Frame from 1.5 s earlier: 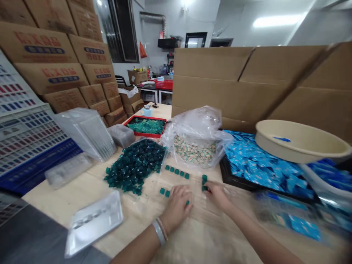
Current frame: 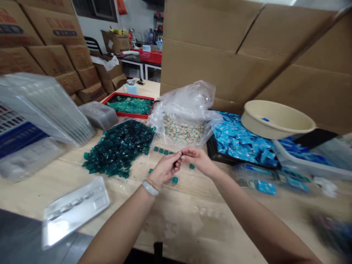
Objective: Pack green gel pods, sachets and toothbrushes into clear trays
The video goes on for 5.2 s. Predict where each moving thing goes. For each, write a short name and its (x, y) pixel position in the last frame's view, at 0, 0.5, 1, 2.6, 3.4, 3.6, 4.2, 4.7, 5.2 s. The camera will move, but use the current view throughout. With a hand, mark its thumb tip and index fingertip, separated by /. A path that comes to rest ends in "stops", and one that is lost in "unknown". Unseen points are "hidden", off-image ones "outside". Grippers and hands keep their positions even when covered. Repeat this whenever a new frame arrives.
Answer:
green gel pod: (181, 155) (192, 170) (192, 166) (192, 166) (192, 166) (192, 166) hidden hidden hidden
green gel pod: hidden (181, 177) (194, 172) (191, 171) (191, 171) (191, 171) hidden hidden hidden
green gel pod: hidden hidden (192, 168) (200, 206) (191, 178) (191, 179) hidden hidden hidden
left hand: (182, 153)/(182, 159) (186, 179)/(187, 174) (197, 169)/(197, 169) (202, 211)/(202, 218) (191, 194)/(192, 186) (187, 194)/(189, 183) (105, 167)/(110, 162) (101, 165)/(107, 161) (110, 145)/(113, 139)
right hand: (182, 159)/(180, 155) (195, 173)/(190, 170) (199, 173)/(194, 170) (203, 210)/(198, 201) (193, 180)/(189, 180) (194, 182)/(190, 178) (112, 144)/(109, 142) (109, 146)/(109, 145) (115, 144)/(114, 143)

